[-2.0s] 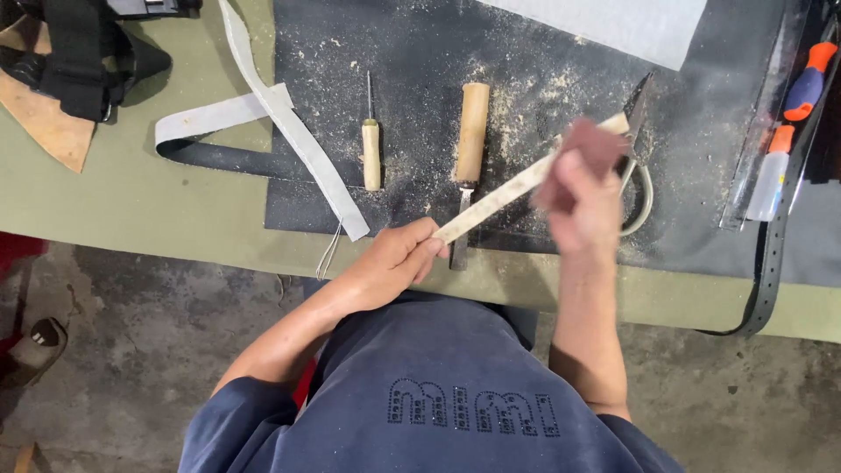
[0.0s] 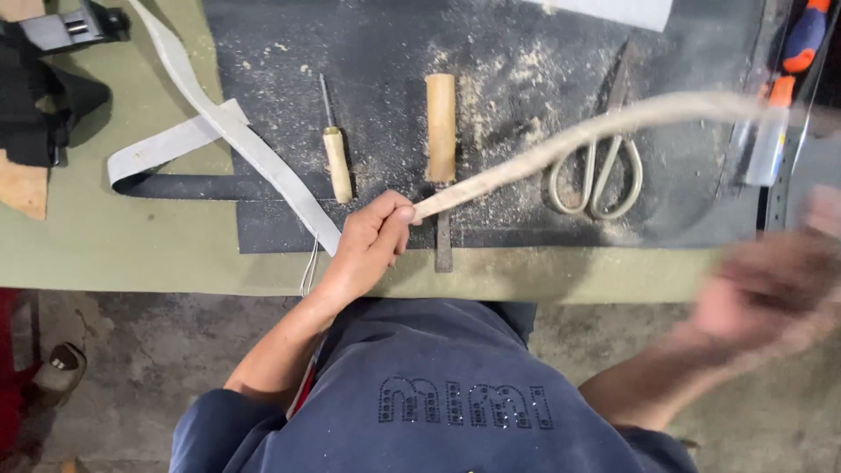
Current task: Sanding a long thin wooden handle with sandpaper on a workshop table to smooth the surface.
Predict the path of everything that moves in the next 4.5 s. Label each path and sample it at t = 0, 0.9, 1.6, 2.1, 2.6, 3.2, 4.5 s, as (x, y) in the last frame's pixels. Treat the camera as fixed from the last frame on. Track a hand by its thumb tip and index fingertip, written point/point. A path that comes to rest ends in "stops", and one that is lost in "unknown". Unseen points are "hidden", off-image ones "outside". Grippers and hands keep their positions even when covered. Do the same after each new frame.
long thin beige strip: (572, 138) (535, 116) (608, 155) (575, 197) (542, 136) (544, 205) (515, 122)
reddish-brown folded sandpaper: (775, 269) (548, 201) (551, 172) (815, 115) (556, 210) (778, 130) (503, 222)
left hand: (406, 211)/(416, 226) (387, 229)/(399, 246) (392, 253)/(395, 276) (382, 268)/(377, 287) (393, 235)/(394, 256) (369, 277)/(364, 296) (378, 233)/(381, 254)
right hand: (837, 280)/(821, 209) (564, 207)/(566, 185) (515, 177)/(535, 152) (809, 100)/(807, 96) (542, 238)/(542, 202) (761, 112)/(764, 108) (497, 240)/(511, 179)

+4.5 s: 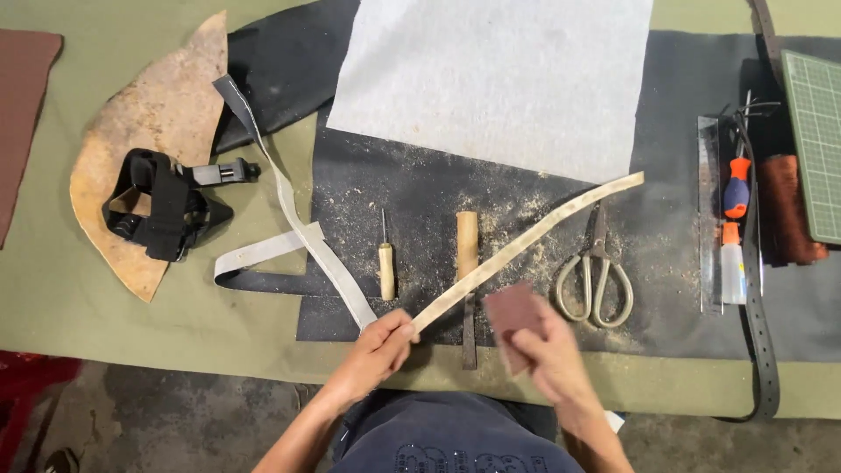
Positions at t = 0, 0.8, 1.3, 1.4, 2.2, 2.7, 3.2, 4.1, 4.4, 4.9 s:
long thin beige strip: (519, 244) (509, 246) (543, 275) (519, 287) (527, 274) (554, 264) (568, 255) (511, 271) (578, 273) (543, 251)
reddish-brown folded sandpaper: (515, 323) (716, 251) (503, 297) (563, 268) (599, 313) (469, 329) (490, 312) (473, 316) (660, 253) (599, 298)
left hand: (412, 326)/(413, 345) (378, 334)/(383, 354) (413, 336)/(417, 353) (386, 343)/(393, 360) (387, 309)/(403, 304) (438, 333)/(443, 349) (447, 317)/(451, 335) (429, 317)/(435, 333) (404, 330)/(409, 351) (422, 322)/(431, 336)
right hand: (511, 338)/(520, 289) (710, 249)/(699, 247) (494, 294)/(499, 278) (551, 263)/(558, 259) (580, 315)/(585, 298) (451, 332)/(455, 313) (470, 312)/(480, 298) (447, 325)/(458, 298) (649, 249)/(662, 229) (604, 316)/(624, 282)

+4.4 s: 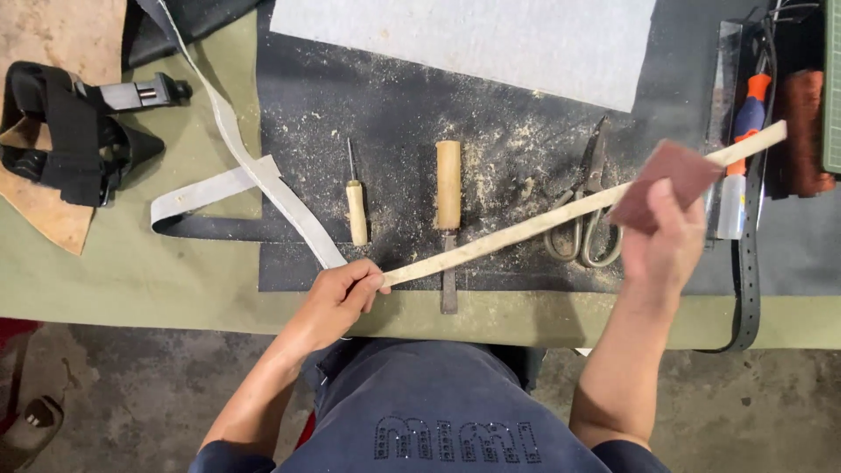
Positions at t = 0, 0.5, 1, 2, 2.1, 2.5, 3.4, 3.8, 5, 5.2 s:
long thin beige strip: (572, 210) (534, 185) (552, 205) (568, 204) (566, 210) (564, 206) (577, 202) (511, 225) (521, 219) (493, 245)
reddish-brown folded sandpaper: (665, 185) (593, 238) (516, 224) (470, 267) (467, 267) (529, 225) (534, 227) (542, 218) (570, 206) (530, 231)
left hand: (377, 276)/(383, 298) (397, 268)/(407, 282) (393, 285)/(400, 302) (427, 288)/(421, 249) (423, 275)/(428, 279) (409, 279)/(412, 311) (408, 276)/(420, 292) (403, 284)/(413, 297) (370, 297)/(380, 314) (416, 293)/(419, 278)
right hand: (654, 181)/(669, 157) (598, 258)/(622, 219) (502, 221)/(511, 210) (458, 266)/(465, 244) (452, 268)/(461, 245) (529, 221)/(529, 204) (521, 224)/(528, 207) (530, 217)/(535, 196) (564, 200)/(573, 182) (516, 227)/(528, 205)

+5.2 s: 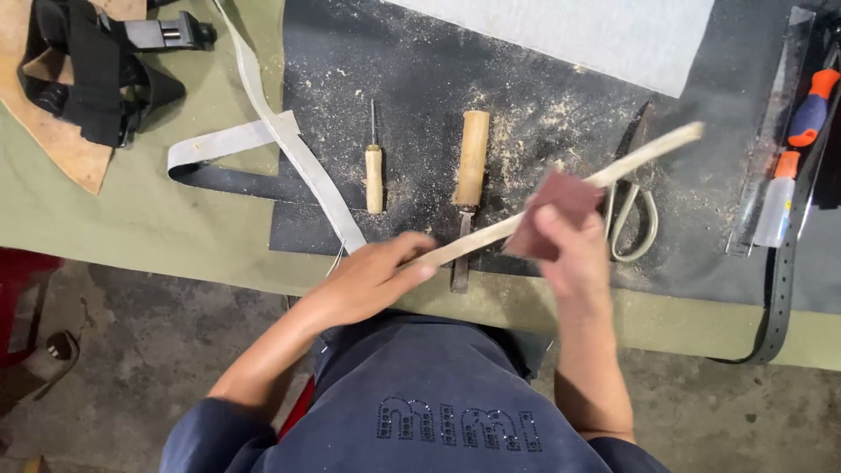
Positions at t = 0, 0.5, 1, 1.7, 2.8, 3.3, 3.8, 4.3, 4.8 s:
long thin beige strip: (513, 225) (475, 195) (520, 221) (527, 192) (560, 219) (482, 247) (519, 208) (457, 194) (487, 205)
reddish-brown folded sandpaper: (553, 214) (706, 215) (620, 193) (491, 253) (510, 281) (581, 201) (509, 262) (692, 144) (550, 177)
left hand: (427, 266)/(432, 252) (404, 247)/(411, 266) (426, 260)/(427, 280) (442, 252)/(450, 265) (460, 289)/(459, 294) (425, 278)/(428, 292) (452, 245)/(457, 258) (394, 247)/(403, 268) (415, 251)/(417, 269)
right hand: (539, 208)/(555, 186) (689, 202)/(712, 187) (602, 179)/(619, 171) (475, 260)/(487, 228) (492, 305)/(496, 249) (560, 192)/(581, 173) (478, 278)/(484, 226) (701, 120)/(701, 119) (534, 167)/(550, 146)

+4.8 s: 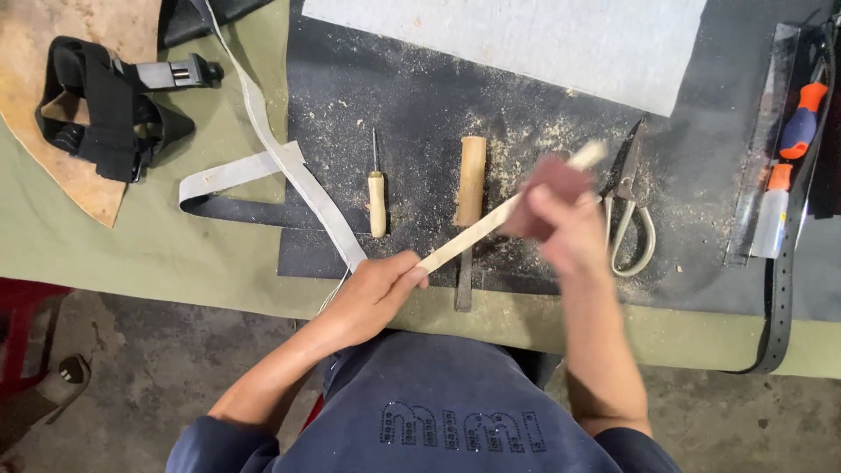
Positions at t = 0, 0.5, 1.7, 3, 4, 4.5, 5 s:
long thin beige strip: (486, 226) (525, 203) (506, 229) (520, 209) (486, 210) (540, 238) (519, 210)
reddish-brown folded sandpaper: (547, 197) (505, 246) (537, 218) (733, 181) (656, 225) (648, 213) (547, 274)
left hand: (418, 273)/(421, 290) (447, 258)/(443, 278) (439, 259)/(433, 274) (387, 268)/(395, 285) (395, 262)/(393, 279) (395, 281)/(398, 294) (428, 258)/(453, 252)
right hand: (531, 189)/(546, 166) (483, 253)/(493, 212) (523, 213)/(527, 181) (759, 161)/(738, 168) (642, 220)/(627, 207) (635, 206)/(651, 181) (525, 282)/(534, 229)

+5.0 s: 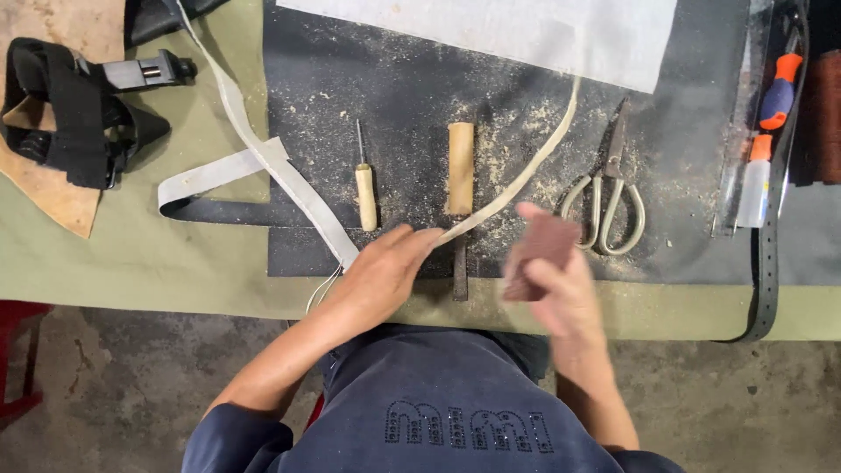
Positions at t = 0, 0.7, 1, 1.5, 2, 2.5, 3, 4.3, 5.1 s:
long thin beige strip: (510, 193) (529, 212) (512, 210) (510, 205) (751, 57) (742, 144) (507, 233) (494, 210) (467, 227)
reddish-brown folded sandpaper: (541, 256) (525, 225) (681, 159) (680, 208) (672, 160) (635, 204) (640, 179) (645, 198) (669, 181)
left hand: (421, 248)/(445, 240) (425, 266)/(442, 254) (389, 267)/(401, 260) (396, 257)/(409, 240) (241, 177)/(233, 119) (526, 218)/(507, 243) (401, 287)/(401, 309) (395, 277)/(393, 296) (372, 284)/(374, 307)
right hand: (520, 265)/(525, 212) (512, 213)/(518, 188) (680, 142)/(684, 139) (624, 229)/(653, 155) (637, 136)/(648, 116) (610, 200)/(611, 171) (625, 168)/(637, 156) (621, 197)/(635, 175) (652, 177)/(663, 162)

